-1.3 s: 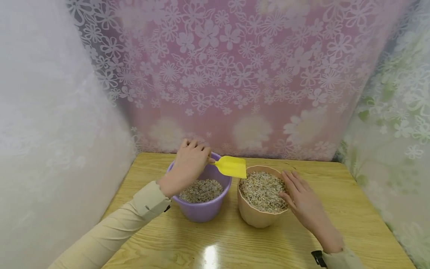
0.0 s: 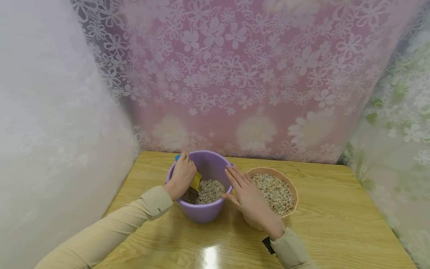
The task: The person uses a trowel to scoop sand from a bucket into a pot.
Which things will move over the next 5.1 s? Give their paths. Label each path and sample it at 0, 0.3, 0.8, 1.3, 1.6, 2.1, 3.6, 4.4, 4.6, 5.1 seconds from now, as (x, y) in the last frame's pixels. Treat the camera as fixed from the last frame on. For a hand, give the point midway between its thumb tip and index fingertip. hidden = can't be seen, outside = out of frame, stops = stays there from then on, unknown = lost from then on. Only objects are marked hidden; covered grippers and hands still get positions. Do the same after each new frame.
yellow trowel with blue grip: (195, 180) (195, 182) (199, 181) (203, 182) (205, 184) (205, 189) (202, 177) (193, 177) stops
left hand: (191, 170) (193, 170) (194, 171) (200, 172) (203, 172) (202, 175) (194, 175) (183, 176) stops

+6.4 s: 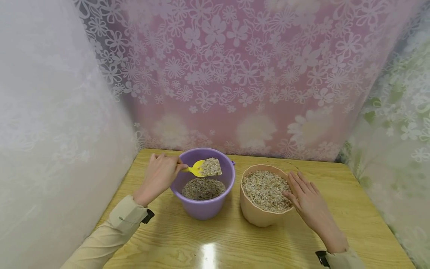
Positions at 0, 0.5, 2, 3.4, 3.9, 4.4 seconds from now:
yellow trowel with blue grip: (201, 168) (217, 165) (260, 182) (261, 186) (253, 181) (250, 176)
left hand: (191, 168) (207, 163) (252, 176) (257, 174) (249, 165) (245, 159)

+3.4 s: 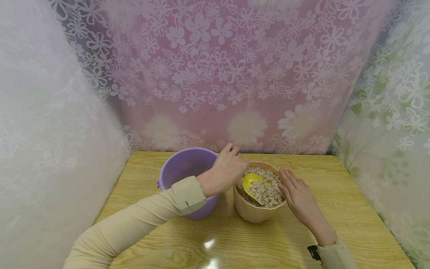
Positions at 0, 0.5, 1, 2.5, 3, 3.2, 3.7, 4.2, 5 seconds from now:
yellow trowel with blue grip: (251, 183) (244, 179) (240, 173) (218, 160) (194, 164) (189, 170) (183, 175) (179, 177) (188, 184)
left hand: (248, 171) (239, 163) (235, 157) (204, 156) (183, 158) (181, 161) (178, 165) (184, 171) (184, 172)
right hand: (282, 178) (283, 178) (282, 178) (279, 179) (242, 175) (225, 176) unknown

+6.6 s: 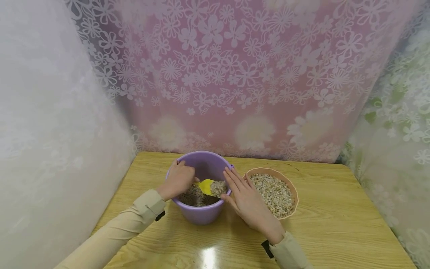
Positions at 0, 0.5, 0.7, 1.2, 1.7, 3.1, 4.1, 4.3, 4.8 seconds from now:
yellow trowel with blue grip: (208, 187) (205, 180) (201, 178) (195, 179) (197, 180) (203, 177) (214, 170) (227, 171) (253, 174)
left hand: (200, 181) (196, 179) (192, 177) (186, 179) (186, 180) (191, 176) (203, 169) (215, 167) (240, 167)

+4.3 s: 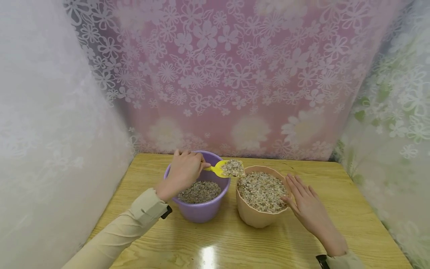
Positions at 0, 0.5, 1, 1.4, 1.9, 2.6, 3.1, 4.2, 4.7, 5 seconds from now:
yellow trowel with blue grip: (222, 169) (248, 171) (253, 176) (258, 175) (256, 173) (247, 173) (242, 176) hidden (209, 164) (197, 167)
left hand: (211, 166) (235, 166) (247, 171) (252, 169) (251, 168) (239, 163) (233, 165) unknown
right hand: (287, 187) (287, 187) (287, 187) (287, 186) (287, 186) (288, 186) (288, 186) (288, 186) (277, 183) (247, 178)

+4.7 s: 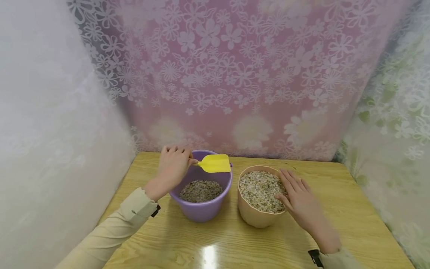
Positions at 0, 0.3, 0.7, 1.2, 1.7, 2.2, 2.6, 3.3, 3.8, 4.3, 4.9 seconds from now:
yellow trowel with blue grip: (211, 163) (199, 166) (193, 172) (189, 177) (197, 181) (204, 182) (206, 187) (206, 187) (206, 181) (199, 174) (196, 176)
left hand: (199, 161) (188, 160) (185, 165) (192, 169) (194, 168) (203, 167) (204, 171) (199, 179) (196, 177) (190, 173) (186, 175)
right hand: (279, 183) (249, 178) (226, 178) unknown

